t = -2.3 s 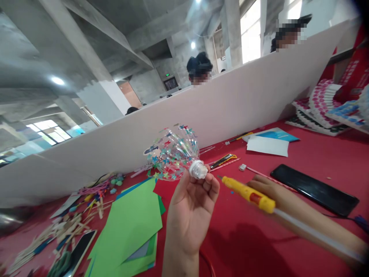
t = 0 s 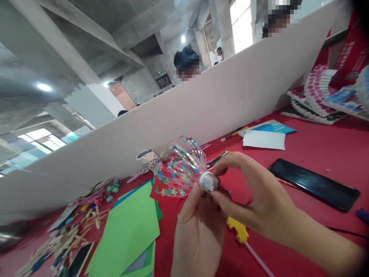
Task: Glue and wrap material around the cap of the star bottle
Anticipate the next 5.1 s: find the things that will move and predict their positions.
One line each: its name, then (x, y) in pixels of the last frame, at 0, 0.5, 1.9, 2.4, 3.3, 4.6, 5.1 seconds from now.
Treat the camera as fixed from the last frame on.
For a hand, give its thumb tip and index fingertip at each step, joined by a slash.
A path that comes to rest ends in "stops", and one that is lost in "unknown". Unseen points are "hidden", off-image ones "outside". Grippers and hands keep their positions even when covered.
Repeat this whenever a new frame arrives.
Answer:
clear plastic bottle with star stickers: (183, 169) (180, 173) (176, 175) (170, 181) (177, 178) stops
left hand: (202, 181)/(209, 178) (198, 184)/(202, 180) (196, 187)/(201, 182) (198, 197)/(195, 184) (205, 189)/(205, 180) (204, 193)/(207, 183) (204, 194)/(210, 186)
right hand: (220, 188)/(216, 175) (219, 186)/(223, 189) (219, 189)/(224, 188) (220, 196)/(219, 189) (229, 189)/(223, 182) (226, 191)/(223, 187) (230, 198)/(226, 190)

